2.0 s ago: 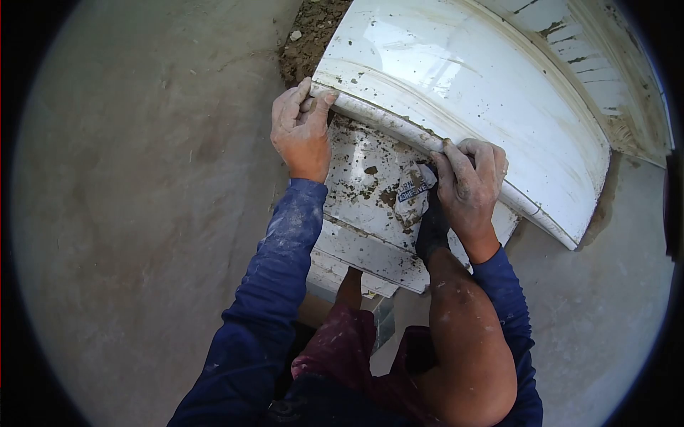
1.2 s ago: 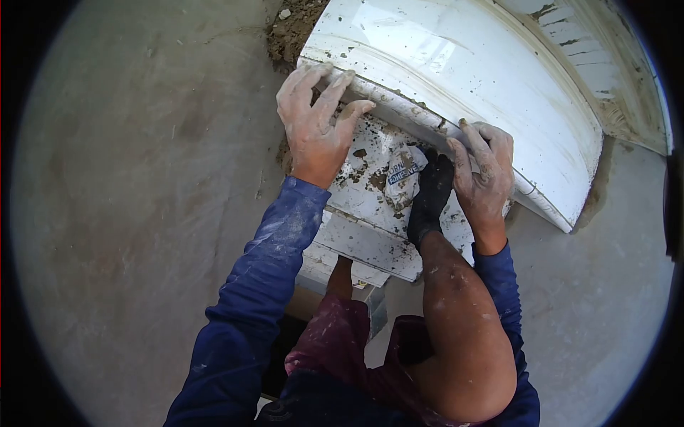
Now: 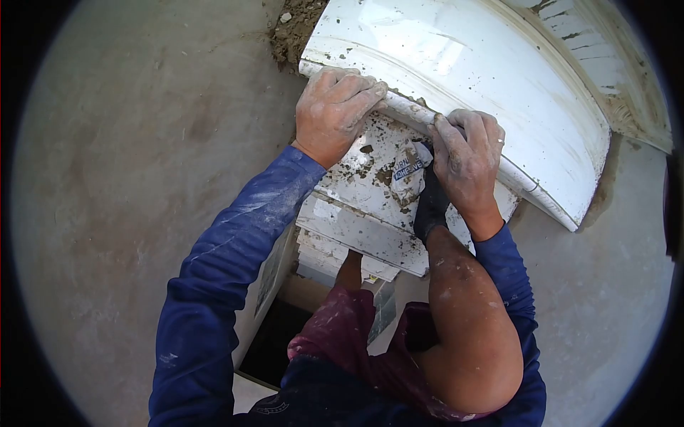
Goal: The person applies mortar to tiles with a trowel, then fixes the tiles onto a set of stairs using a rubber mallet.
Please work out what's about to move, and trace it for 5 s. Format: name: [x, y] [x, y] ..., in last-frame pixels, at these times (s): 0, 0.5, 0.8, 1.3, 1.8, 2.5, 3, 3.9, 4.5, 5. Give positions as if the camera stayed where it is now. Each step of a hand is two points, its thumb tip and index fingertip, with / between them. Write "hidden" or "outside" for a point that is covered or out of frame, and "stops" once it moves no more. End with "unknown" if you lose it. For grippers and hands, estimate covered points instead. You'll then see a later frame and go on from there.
crumpled white and blue adhesive bag scrap: [409, 172] [409, 172] [409, 172] [409, 172] [409, 172] [409, 172] [409, 172] [455, 210] [393, 180] [483, 135]
left hand: [378, 105]/[383, 88] [377, 108]/[382, 91] [375, 104]/[382, 91] [371, 106]/[370, 85] [300, 81]/[290, 68] [446, 160]/[442, 166] [394, 152]/[396, 104] [431, 167]/[454, 123] [382, 194]/[394, 178] [339, 85]/[347, 91]
right hand: [437, 134]/[439, 121] [458, 143]/[464, 128] [436, 135]/[437, 118] [429, 136]/[439, 110] [354, 119]/[336, 75] [471, 190]/[469, 161] [485, 160]/[466, 123] [456, 224]/[456, 200] [386, 219]/[382, 171] [468, 140]/[512, 103]

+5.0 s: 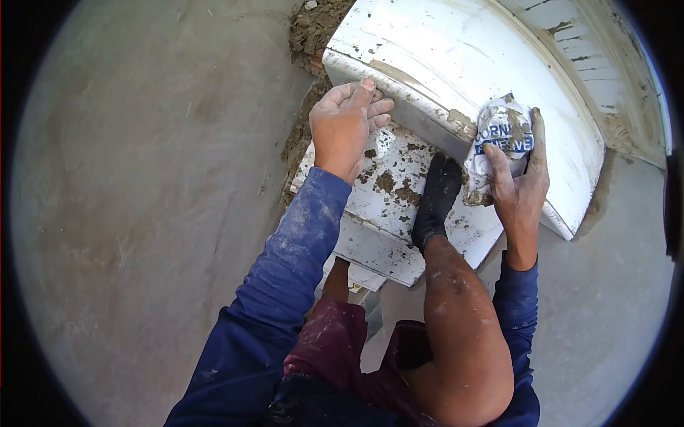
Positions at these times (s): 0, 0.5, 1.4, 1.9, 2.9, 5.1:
crumpled white and blue adhesive bag scrap: [498, 144] [469, 100] [336, 37] [508, 286] [511, 220] [438, 210]
left hand: [367, 79]/[370, 87] [366, 79]/[369, 88] [320, 222]/[322, 220] [298, 260]/[296, 250] [362, 179]/[351, 154] outside
right hand: [490, 147]/[531, 116] [463, 106]/[497, 63] [318, 20]/outside [518, 269]/[543, 255] [504, 222]/[516, 213] [454, 222]/[462, 203]

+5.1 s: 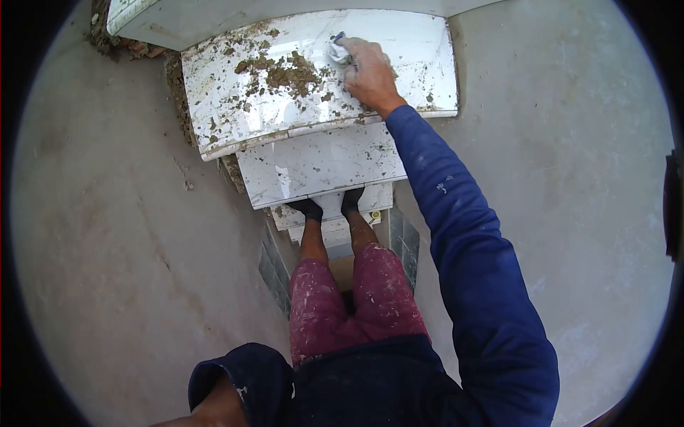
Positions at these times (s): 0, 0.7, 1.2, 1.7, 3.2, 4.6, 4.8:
crumpled white and blue adhesive bag scrap: [340, 53] [292, 107] [343, 113] [343, 108] [163, 83] [226, 98] [184, 108]
right hand: [376, 57]/[367, 34] [307, 125]/[296, 103] [364, 127]/[358, 104] [358, 120]/[349, 101] [176, 81]/[172, 66] [208, 110]/[210, 88] [187, 120]/[188, 102]

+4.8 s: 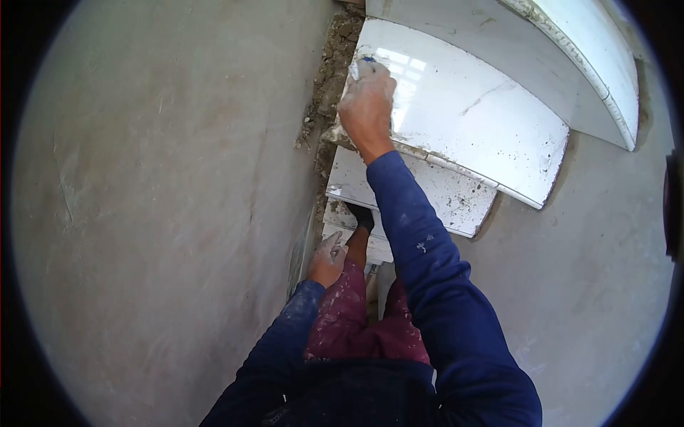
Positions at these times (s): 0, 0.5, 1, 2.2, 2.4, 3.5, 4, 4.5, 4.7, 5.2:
crumpled white and blue adhesive bag scrap: [360, 73] [457, 55] [374, 60] [426, 75] [424, 80] [512, 190] [529, 205] [538, 176] [520, 235] [426, 186]
left hand: [343, 248]/[339, 233] [346, 247]/[341, 233] [346, 250]/[342, 239] [345, 213]/[342, 201] [353, 147]/[351, 130] [406, 105]/[391, 68] [401, 102]/[392, 66] stops
right hand: [358, 85]/[366, 69] [463, 39]/[480, 38] [419, 28]/[434, 15] [430, 74]/[426, 54] [424, 81]/[419, 56] [518, 159]/[522, 149] [531, 191]/[539, 178] [551, 164]/[558, 157] [542, 210]/[544, 204] [445, 183]/[450, 169]

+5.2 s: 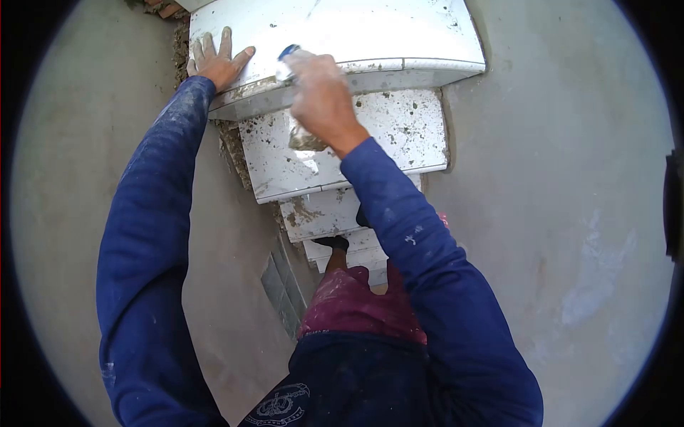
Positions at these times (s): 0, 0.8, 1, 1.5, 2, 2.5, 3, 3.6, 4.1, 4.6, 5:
crumpled white and blue adhesive bag scrap: [295, 94] [317, 118] [419, 102] [438, 90] [437, 83] [446, 85] [332, 111] [323, 119] [372, 89] [334, 117] [378, 93]
right hand: [314, 75]/[307, 57] [338, 101]/[350, 83] [438, 90]/[450, 87] [456, 83]/[462, 82] [461, 80]/[465, 78] [469, 78]/[473, 76] [381, 85]/[390, 81] [352, 91]/[358, 84] [383, 82]/[390, 77] [357, 96]/[366, 84] [385, 87]/[391, 81]

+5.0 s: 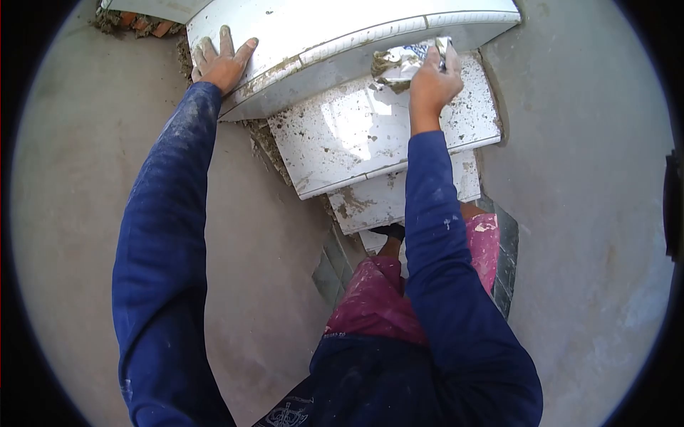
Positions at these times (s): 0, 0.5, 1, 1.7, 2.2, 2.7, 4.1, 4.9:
crumpled white and blue adhesive bag scrap: [406, 62] [371, 21] [284, 47] [295, 53] [236, 84] [258, 75] [203, 100] [226, 114]
left hand: [257, 44]/[222, 29] [255, 43]/[223, 28] [252, 45]/[226, 23] [255, 46]/[229, 23] [251, 48]/[225, 24] [246, 48]/[217, 29] [255, 45]/[228, 22] [260, 43]/[230, 16]
right hand: [412, 53]/[418, 45] [350, 51]/[346, 25] [280, 71]/[275, 61] [266, 87]/[254, 73] [236, 110]/[225, 98] [246, 105]/[237, 92] [206, 129]/[199, 121] [241, 122]/[223, 116]

